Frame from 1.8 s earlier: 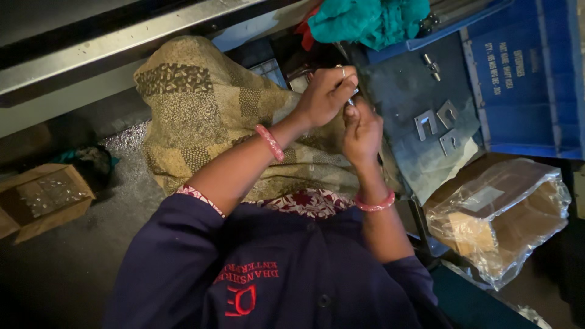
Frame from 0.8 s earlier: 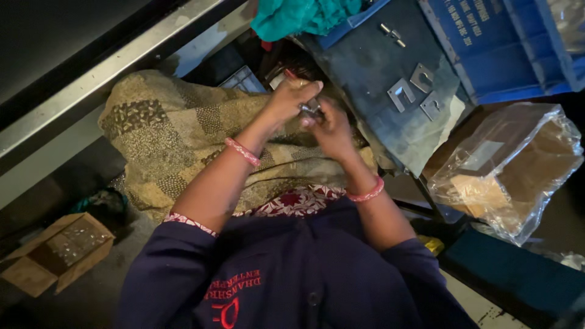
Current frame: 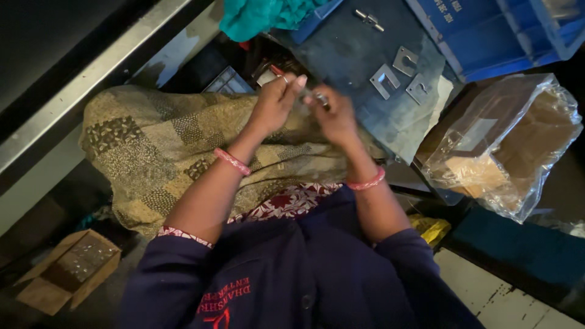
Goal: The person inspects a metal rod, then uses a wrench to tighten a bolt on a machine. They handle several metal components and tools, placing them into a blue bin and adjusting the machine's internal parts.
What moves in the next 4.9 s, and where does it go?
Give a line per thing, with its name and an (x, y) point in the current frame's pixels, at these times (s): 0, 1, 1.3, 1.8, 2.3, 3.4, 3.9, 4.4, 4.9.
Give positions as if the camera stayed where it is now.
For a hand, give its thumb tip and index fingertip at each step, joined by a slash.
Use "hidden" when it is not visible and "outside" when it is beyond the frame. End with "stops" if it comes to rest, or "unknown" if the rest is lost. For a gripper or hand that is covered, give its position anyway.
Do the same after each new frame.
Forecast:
steel rod: (320, 99) (399, 75) (410, 67) (385, 82) (319, 100) (331, 103) (295, 103) (297, 109) (295, 110)
square slotted metal gauge plate: (307, 97) (399, 55) (401, 54) stops
metal gauge plate with keyhole notch: (406, 61) (404, 57) (404, 56) (354, 93) (298, 116) (284, 91) (289, 96) (294, 107) (297, 105)
left hand: (304, 80)/(294, 95) (298, 84)/(295, 82) (296, 87)/(296, 84) (310, 89)/(307, 97) (304, 88)/(310, 103) (280, 71)/(290, 81) (284, 74)/(295, 82) (289, 80)/(292, 96) (300, 82)/(297, 106)
right hand: (309, 99)/(313, 100) (398, 83)/(404, 74) (405, 73)/(417, 67) (370, 85)/(366, 93) (308, 106)/(312, 109) (331, 109)/(329, 101) (308, 116)/(307, 103) (305, 113)/(305, 112) (301, 113)/(302, 109)

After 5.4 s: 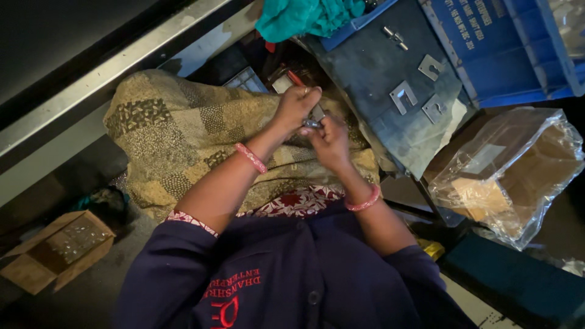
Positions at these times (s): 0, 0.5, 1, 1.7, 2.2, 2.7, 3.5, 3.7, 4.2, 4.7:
steel rod: (311, 123) (334, 118) (441, 81) (444, 108) (361, 111) (338, 94) (316, 108) (316, 108) (349, 118) (393, 99)
metal gauge plate with keyhole notch: (316, 113) (320, 110) (415, 81) stops
metal gauge plate with narrow notch: (433, 108) (433, 108) (433, 108) (426, 112) (339, 114) (303, 93) (311, 109) (314, 108) (315, 103) (375, 96)
left hand: (319, 89)/(314, 109) (320, 89)/(315, 111) (321, 93)/(319, 94) (320, 100)/(319, 100) (343, 124)/(342, 111) (308, 73)/(310, 87) (316, 84)/(319, 106) (319, 85)/(319, 106) (315, 74)/(311, 97) (314, 76)/(313, 81)
right hand: (304, 130)/(313, 127) (321, 116)/(324, 117) (431, 82)/(428, 82) (425, 112)/(441, 109) (354, 117)/(357, 110) (336, 102)/(335, 88) (321, 115)/(326, 109) (316, 120)/(324, 106) (324, 107)/(336, 112) (378, 94)/(386, 95)

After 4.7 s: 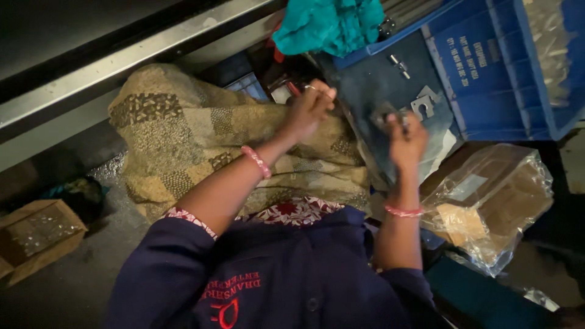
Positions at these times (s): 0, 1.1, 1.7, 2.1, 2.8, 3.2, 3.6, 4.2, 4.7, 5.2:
steel rod: (404, 123) outside outside outside hidden hidden hidden hidden hidden hidden
steel rod: hidden hidden hidden hidden hidden hidden outside (394, 72) (366, 118) (364, 125)
metal gauge plate with narrow notch: (384, 118) (433, 126) stops
left hand: (335, 91)/(332, 95) (324, 83)/(324, 90) (322, 75)/(324, 81) (327, 79)/(328, 83) (327, 82)/(327, 86) (331, 83)/(330, 86) (333, 86)/(332, 85) (344, 83)/(339, 69) (356, 130)/(337, 107) (356, 139)/(341, 119)
right hand: (391, 116)/(397, 119) outside outside outside outside outside outside (417, 77)/(419, 68) (391, 116)/(383, 116) (388, 124)/(381, 123)

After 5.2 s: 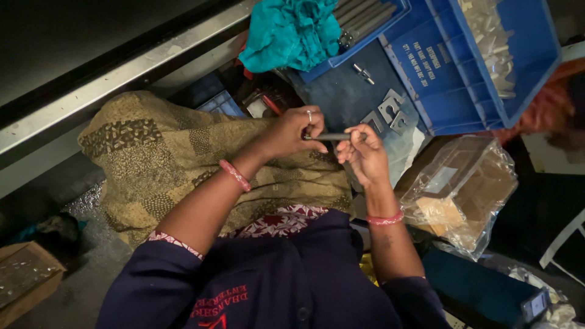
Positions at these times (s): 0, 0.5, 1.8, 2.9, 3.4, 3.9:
steel rod: (333, 136) (341, 141) (410, 110) (415, 59) (401, 54) hidden
left hand: (326, 152)/(309, 134) (332, 159)/(317, 143) (302, 84)/(287, 92) (293, 93)/(288, 99) (292, 97)/(288, 102) (296, 96)/(293, 102)
right hand: (356, 132)/(349, 131) (362, 133)/(356, 134) (432, 113)/(430, 111) (409, 56)/(411, 55) (399, 61)/(400, 56) (393, 76)/(392, 74)

